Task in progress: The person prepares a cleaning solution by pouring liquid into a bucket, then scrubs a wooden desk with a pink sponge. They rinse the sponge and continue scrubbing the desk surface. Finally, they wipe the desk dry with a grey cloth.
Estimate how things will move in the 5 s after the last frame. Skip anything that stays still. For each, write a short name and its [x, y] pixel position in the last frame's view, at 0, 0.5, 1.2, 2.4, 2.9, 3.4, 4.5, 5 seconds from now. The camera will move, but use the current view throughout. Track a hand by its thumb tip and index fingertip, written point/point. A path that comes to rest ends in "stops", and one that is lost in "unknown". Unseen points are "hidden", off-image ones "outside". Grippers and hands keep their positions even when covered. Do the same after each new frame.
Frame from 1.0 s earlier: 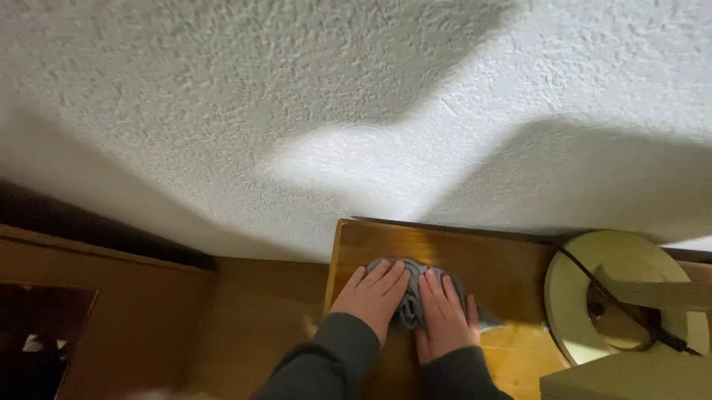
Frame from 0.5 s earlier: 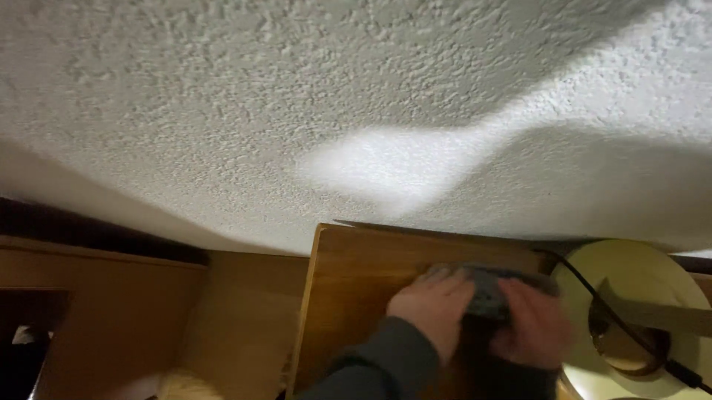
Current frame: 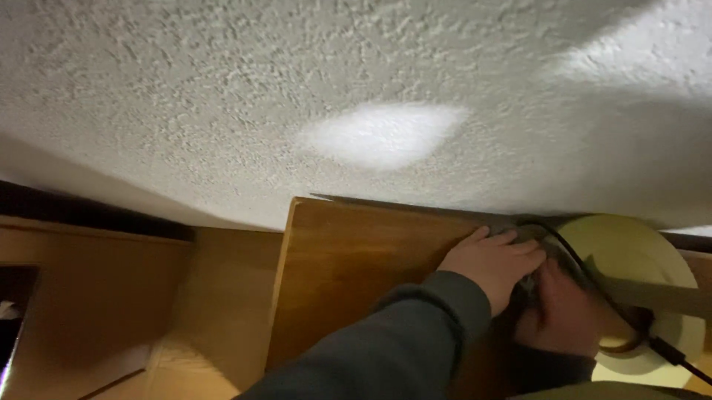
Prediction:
grey cloth: [532, 280] [551, 297] [462, 280] [358, 273] [351, 310] [343, 372] outside outside
left hand: [510, 277]/[544, 251] [522, 308]/[553, 294] [424, 269]/[457, 269] [305, 296]/[341, 272] [300, 339]/[337, 307] [294, 397]/[328, 377] outside outside
right hand: [530, 299]/[540, 240] [534, 331]/[536, 310] [446, 322]/[458, 275] [373, 316]/[344, 284] [366, 360]/[338, 325] outside/[333, 388] outside outside

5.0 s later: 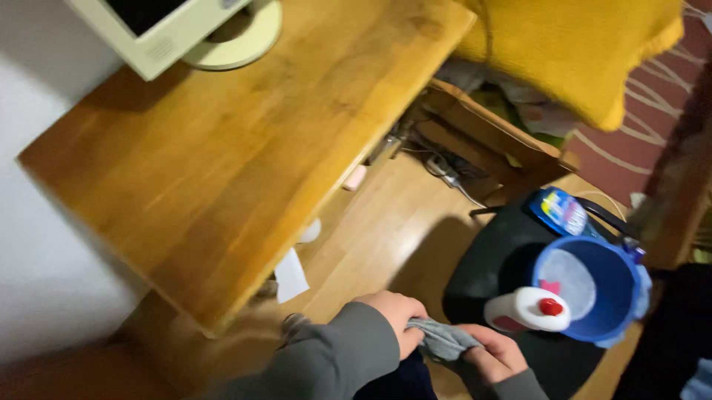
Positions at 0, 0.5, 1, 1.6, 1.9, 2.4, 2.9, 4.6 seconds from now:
grey cloth: [443, 339] [583, 384] [579, 381] [565, 359] [565, 359] [565, 359] hidden hidden
small light blue microfiber cloth: [640, 293] [640, 293] [640, 293] [643, 287] [690, 285] outside [523, 207] [194, 239]
left hand: [419, 332]/[424, 324] [595, 382]/[601, 371] [621, 342]/[625, 345] [609, 284]/[610, 284] [621, 274]/[619, 281] [670, 266]/[607, 241] [474, 192]/[469, 171] [224, 191]/[231, 164]
right hand: [462, 353]/[447, 335] [609, 396]/[590, 380] [563, 360]/[556, 345] [612, 320]/[607, 306] [679, 314]/[680, 305] outside [555, 249]/[554, 222] [383, 180]/[374, 155]

